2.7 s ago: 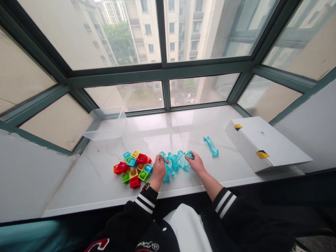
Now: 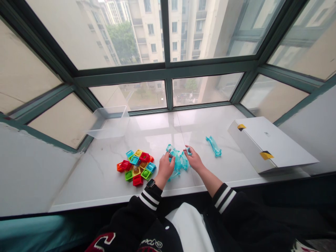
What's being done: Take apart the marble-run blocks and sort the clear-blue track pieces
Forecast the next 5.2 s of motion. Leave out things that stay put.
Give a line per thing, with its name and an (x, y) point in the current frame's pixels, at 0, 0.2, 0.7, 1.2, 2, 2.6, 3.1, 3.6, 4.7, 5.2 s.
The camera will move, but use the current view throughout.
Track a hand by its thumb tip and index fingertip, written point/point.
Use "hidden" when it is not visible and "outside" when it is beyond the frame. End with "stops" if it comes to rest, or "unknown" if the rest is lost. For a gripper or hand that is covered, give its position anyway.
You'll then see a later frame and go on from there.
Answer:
long clear-blue track piece: (214, 146) (214, 146) (214, 146) (214, 146) (209, 145) (180, 155) (180, 152) (166, 156) hidden hidden
left hand: (174, 157)/(174, 153) (171, 158)/(169, 152) (171, 158)/(169, 156) (173, 167)/(171, 161) (171, 169)/(170, 162) (172, 170)/(170, 162) (172, 170)/(170, 163) (172, 166)/(171, 162) (154, 180)/(157, 172) (153, 180)/(156, 170)
right hand: (184, 151)/(185, 146) (182, 154)/(181, 146) (187, 159)/(184, 151) (182, 163)/(182, 154) (210, 151)/(211, 146) (184, 162)/(185, 156) (185, 158)/(185, 158) (172, 172)/(170, 161) (161, 176)/(158, 173) (161, 175)/(157, 168)

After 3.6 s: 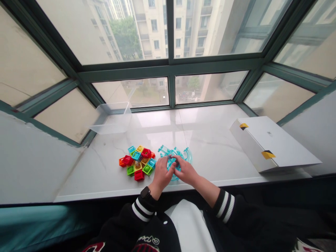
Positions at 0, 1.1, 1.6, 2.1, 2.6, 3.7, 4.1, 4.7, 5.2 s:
pile of clear-blue track pieces: (177, 158) (176, 160) (175, 160) (176, 159) (176, 160) (175, 161) (171, 161) (162, 161) (164, 161)
left hand: (173, 163)/(172, 158) (155, 176)/(158, 168) (155, 176)/(157, 166) (153, 176)/(156, 167) (154, 175)/(156, 166) (172, 170)/(167, 158) (170, 169)/(165, 156) (161, 168)/(154, 156) (155, 170)/(151, 160)
right hand: (173, 168)/(171, 157) (162, 172)/(159, 169) (162, 171)/(158, 164) (163, 172)/(160, 162) (165, 171)/(162, 171) (182, 159)/(184, 148) (176, 162)/(178, 153) (167, 162)/(169, 151) (199, 166)/(198, 158)

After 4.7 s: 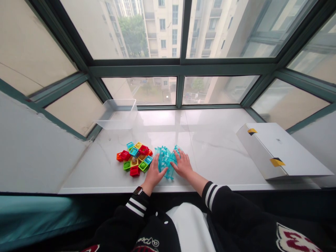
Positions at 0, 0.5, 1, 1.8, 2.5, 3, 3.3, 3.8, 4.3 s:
pile of clear-blue track pieces: (167, 160) (170, 160) (170, 160) (167, 161) (177, 164) stops
left hand: (166, 168)/(159, 155) (160, 169)/(156, 158) (155, 171)/(153, 163) (163, 168)/(158, 158) (172, 171)/(169, 160) (172, 172)/(169, 160) (165, 171)/(163, 161) stops
right hand: (172, 162)/(174, 151) (204, 168)/(203, 160) (199, 173)/(196, 167) (175, 167)/(175, 153) (186, 168)/(185, 157) (189, 169)/(189, 156) (200, 173)/(204, 161) (190, 166)/(190, 158) (190, 165)/(188, 159)

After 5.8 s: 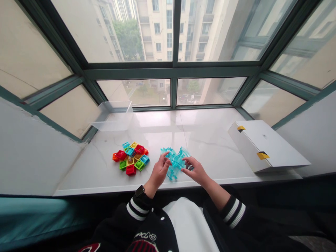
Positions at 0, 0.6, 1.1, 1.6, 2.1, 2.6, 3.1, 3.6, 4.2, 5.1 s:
long clear-blue track piece: (176, 162) (176, 165) (177, 162) (199, 154) (217, 149) (213, 146) stops
left hand: (169, 160)/(169, 153) (164, 158)/(165, 157) (164, 159)/(167, 159) (157, 168)/(155, 161) stops
right hand: (182, 169)/(182, 161) (184, 170)/(184, 161) (188, 168)/(187, 160) (203, 164)/(206, 159) (216, 155)/(221, 156) (213, 154)/(219, 153) (214, 154)/(219, 154) (213, 154)/(219, 154) (209, 162)/(212, 158) (193, 158)/(193, 156)

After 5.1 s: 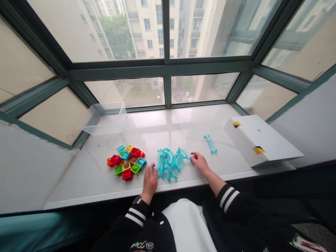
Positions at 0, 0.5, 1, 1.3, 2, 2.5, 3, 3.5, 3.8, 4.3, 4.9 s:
curved clear-blue track piece: (184, 154) (182, 154) (182, 154) (181, 154) (186, 150) (188, 154) (181, 150) (175, 154) (176, 155) (195, 150) (199, 144)
left hand: (156, 170)/(155, 164) (156, 170)/(155, 164) (156, 170)/(155, 164) (170, 171)/(169, 162) (179, 171)/(180, 159) (178, 169)/(179, 157) (174, 165)/(174, 161) (174, 164)/(177, 163) (175, 166)/(177, 165) (162, 165)/(164, 164) (151, 174)/(151, 173)
right hand: (191, 157)/(191, 155) (186, 155)/(188, 157) (187, 154)/(189, 157) (185, 156)/(187, 158) (190, 153)/(191, 155) (192, 157)/(193, 159) (186, 163)/(187, 161) (180, 169)/(179, 168) (182, 169)/(178, 166) (198, 163)/(196, 163) (200, 152)/(199, 152)

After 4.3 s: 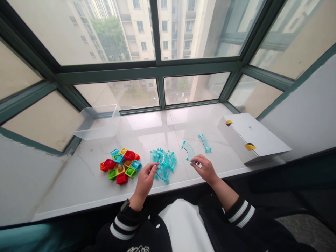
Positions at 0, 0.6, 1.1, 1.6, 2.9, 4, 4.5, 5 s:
curved clear-blue track piece: (189, 150) (194, 143) stops
left hand: (156, 167)/(159, 165) (145, 176)/(145, 175) (146, 177)/(147, 176) (147, 177)/(149, 177) (151, 178)/(149, 174) (155, 172)/(153, 179) (158, 174)/(156, 179) (161, 178)/(160, 183)
right hand: (192, 163)/(191, 163) (195, 152)/(194, 151) (196, 151)/(193, 150) (197, 152)/(193, 150) (195, 158)/(194, 153) (177, 176)/(172, 169) (176, 179)/(171, 168) (175, 182)/(170, 170)

